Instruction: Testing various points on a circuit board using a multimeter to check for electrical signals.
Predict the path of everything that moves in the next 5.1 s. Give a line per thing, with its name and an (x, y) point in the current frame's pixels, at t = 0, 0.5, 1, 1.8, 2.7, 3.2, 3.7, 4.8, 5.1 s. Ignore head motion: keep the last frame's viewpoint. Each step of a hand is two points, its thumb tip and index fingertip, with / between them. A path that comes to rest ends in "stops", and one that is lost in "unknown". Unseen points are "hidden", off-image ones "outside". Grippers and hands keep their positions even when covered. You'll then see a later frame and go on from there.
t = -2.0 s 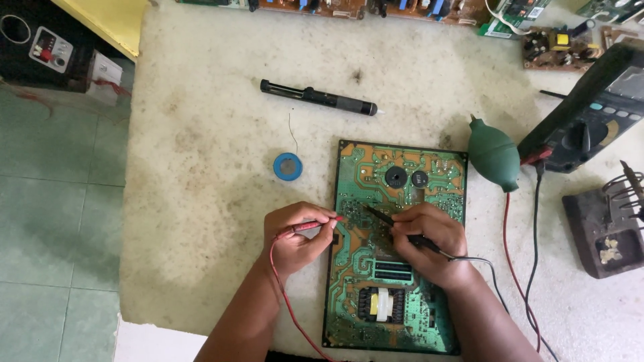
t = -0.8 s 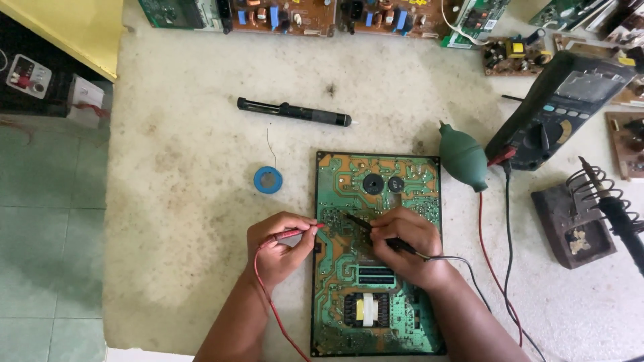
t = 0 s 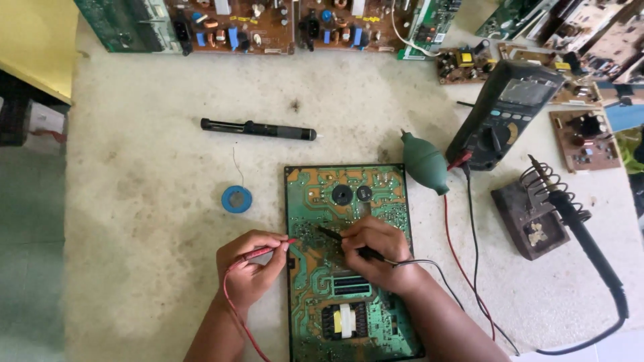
red multimeter probe: (263, 250) (262, 250) (263, 250) (262, 250) (249, 255) (252, 255) (258, 250) stops
black multimeter probe: (357, 248) (356, 247) (358, 247) (357, 246) (346, 259) stops
left hand: (287, 244)/(281, 246) (287, 244)/(281, 245) (287, 244)/(281, 244) (288, 243)/(282, 245) (272, 244)/(266, 249) (276, 243)/(272, 246) (283, 238)/(277, 243) stops
right hand: (341, 249)/(349, 252) (342, 248)/(349, 252) (342, 248)/(349, 253) (344, 250)/(349, 251) (332, 261)/(336, 258) stops

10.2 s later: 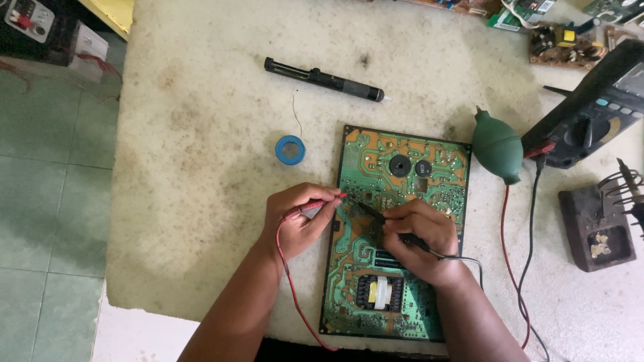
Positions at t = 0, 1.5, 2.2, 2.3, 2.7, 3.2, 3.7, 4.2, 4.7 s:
right hand: (382, 225)/(385, 230) (389, 224)/(392, 228) (389, 222)/(393, 229) (389, 223)/(392, 229) (390, 223)/(392, 229) (388, 225)/(391, 230) (391, 227)/(400, 233) stops

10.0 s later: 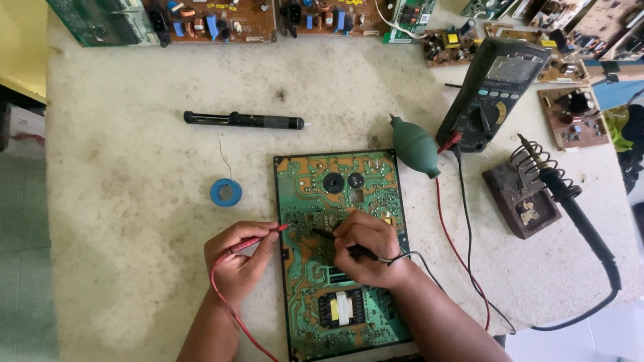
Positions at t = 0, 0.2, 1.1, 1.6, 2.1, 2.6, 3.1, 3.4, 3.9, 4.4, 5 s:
red multimeter probe: (253, 240) (251, 243) (259, 245) (262, 244) (262, 243) (261, 244) (260, 244) (262, 243) (239, 240) (243, 236) (245, 234)
left hand: (275, 234)/(271, 233) (275, 234)/(272, 234) (286, 239)/(278, 240) (289, 239)/(281, 238) (288, 237)/(280, 236) (287, 237)/(279, 236) (289, 239)/(281, 238) (290, 237)/(281, 237) (267, 229)/(259, 234) (271, 222)/(262, 226) (271, 219)/(262, 225)

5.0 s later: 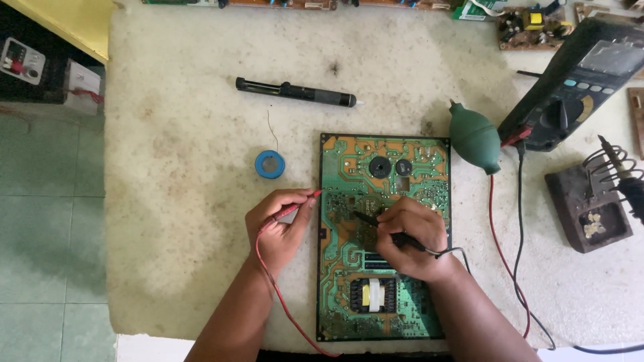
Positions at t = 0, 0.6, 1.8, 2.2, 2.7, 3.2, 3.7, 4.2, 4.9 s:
red multimeter probe: (289, 209) (290, 209) (291, 208) (291, 208) (291, 209) (301, 218) (304, 220) stops
black multimeter probe: (393, 233) (384, 223) (383, 220) (383, 219) (383, 219) (382, 220) (406, 215) (384, 196) (377, 197)
left hand: (316, 197)/(306, 202) (316, 197)/(306, 202) (315, 198)/(307, 202) (316, 198)/(308, 202) (316, 197)/(308, 202) (325, 211)/(319, 211) (326, 212)/(325, 209) stops
right hand: (378, 229)/(382, 235) (366, 220)/(366, 221) (370, 218)/(367, 217) (370, 219)/(368, 217) (369, 218)/(368, 218) (369, 220)/(367, 218) (383, 212)/(390, 210) (360, 196)/(367, 192) (359, 197)/(363, 196)

